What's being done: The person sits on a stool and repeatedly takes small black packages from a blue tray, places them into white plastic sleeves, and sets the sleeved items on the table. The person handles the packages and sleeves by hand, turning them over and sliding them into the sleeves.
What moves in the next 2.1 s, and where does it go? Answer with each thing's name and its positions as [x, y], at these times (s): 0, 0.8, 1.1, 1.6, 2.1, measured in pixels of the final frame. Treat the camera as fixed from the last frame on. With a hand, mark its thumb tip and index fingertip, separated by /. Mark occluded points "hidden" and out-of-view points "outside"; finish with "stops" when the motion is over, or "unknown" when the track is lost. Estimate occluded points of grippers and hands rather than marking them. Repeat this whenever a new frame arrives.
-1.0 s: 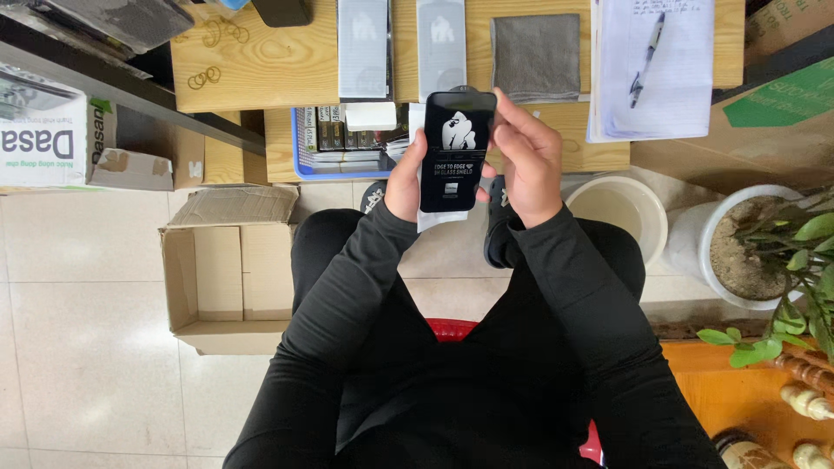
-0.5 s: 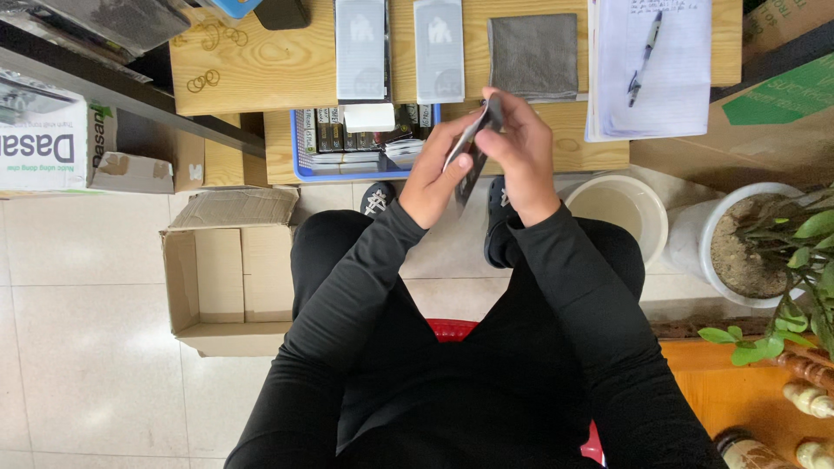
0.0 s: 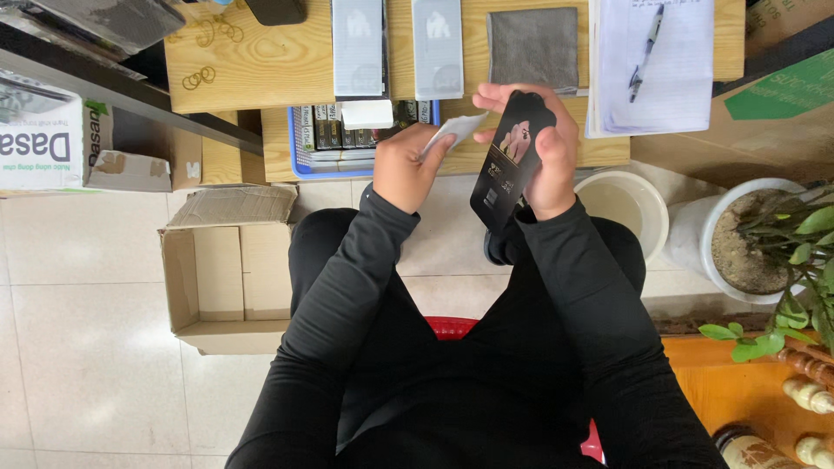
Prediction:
black screen protector package: [512, 160] [506, 159] [511, 155] [540, 111] [521, 114]
white plastic sleeve: [451, 133] [450, 146] [450, 144] [450, 151] [443, 149]
left hand: [448, 137]/[444, 150] [455, 147]/[447, 150] [456, 149]/[450, 143] [458, 143]/[459, 142] [452, 143]/[456, 134]
right hand: [544, 129]/[501, 96] [524, 120]/[498, 94] [530, 116]/[503, 93] [618, 78]/[578, 60] [600, 74]/[572, 73]

